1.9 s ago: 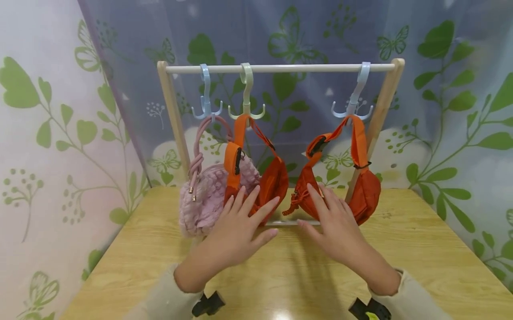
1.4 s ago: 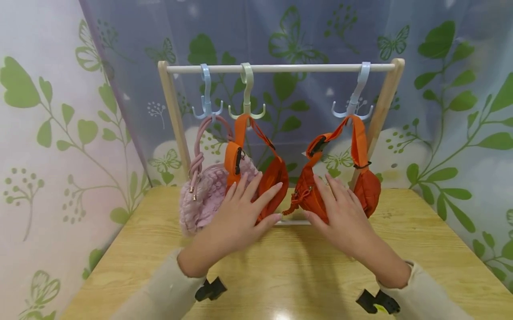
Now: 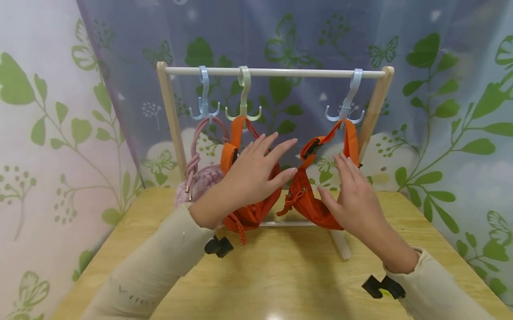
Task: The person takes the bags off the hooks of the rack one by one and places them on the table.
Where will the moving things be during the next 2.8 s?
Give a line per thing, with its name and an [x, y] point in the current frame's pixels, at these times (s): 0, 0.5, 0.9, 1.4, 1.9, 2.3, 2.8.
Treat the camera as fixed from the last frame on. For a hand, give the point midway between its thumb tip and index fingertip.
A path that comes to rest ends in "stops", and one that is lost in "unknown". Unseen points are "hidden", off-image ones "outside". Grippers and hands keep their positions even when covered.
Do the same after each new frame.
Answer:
left hand: [294, 156] [303, 145] [307, 129] [317, 108] [330, 84] [328, 78] [344, 72]
right hand: [323, 172] [327, 168] [331, 161] [342, 151] [349, 145] [347, 144] [346, 142]

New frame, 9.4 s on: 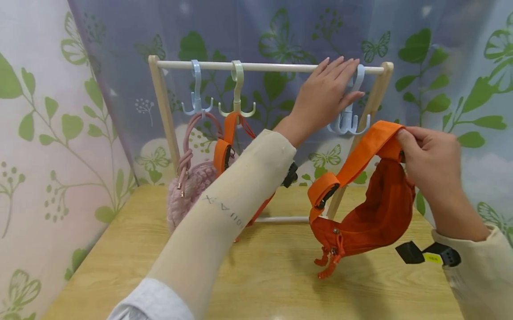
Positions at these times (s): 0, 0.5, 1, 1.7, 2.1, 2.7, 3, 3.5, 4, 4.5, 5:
orange waist bag: [374, 220] [373, 229] [374, 229] [373, 229] [373, 231] [369, 233] [370, 235] [363, 237] [361, 239] stops
left hand: [355, 81] [344, 106] [342, 166] [337, 187] [326, 189] [328, 176] [328, 174] stops
right hand: [390, 130] [394, 140] [394, 141] [393, 142] [398, 143] [400, 152] [404, 157] [401, 166] [397, 173] [396, 175] [400, 174]

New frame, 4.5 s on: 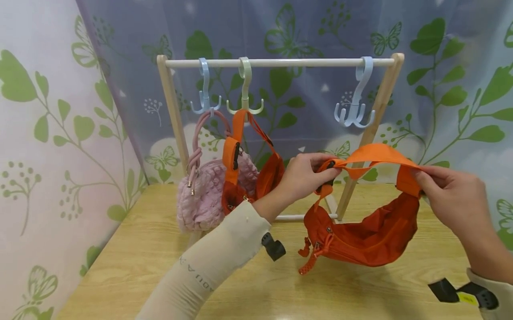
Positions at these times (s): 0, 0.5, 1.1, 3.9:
orange waist bag: [371, 237] [373, 238] [393, 247] [419, 290]
left hand: [336, 166] [340, 167] [357, 177] [357, 223]
right hand: [409, 171] [414, 170] [432, 168] unknown

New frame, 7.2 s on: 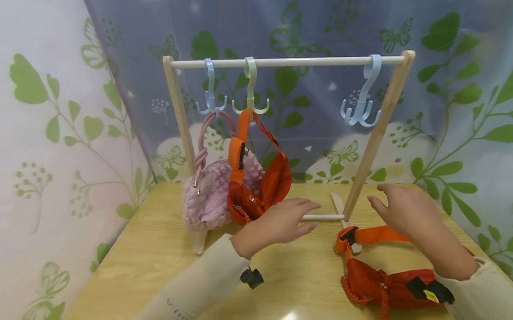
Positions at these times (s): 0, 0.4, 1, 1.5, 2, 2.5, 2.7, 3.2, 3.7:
left hand: [317, 215] [298, 203] [263, 172] [243, 148] [233, 129] [234, 109] [237, 105] [251, 81] [262, 67]
right hand: [367, 194] [350, 190] [320, 180] [293, 160] [281, 148] [276, 139] [276, 136] [269, 134] [267, 133]

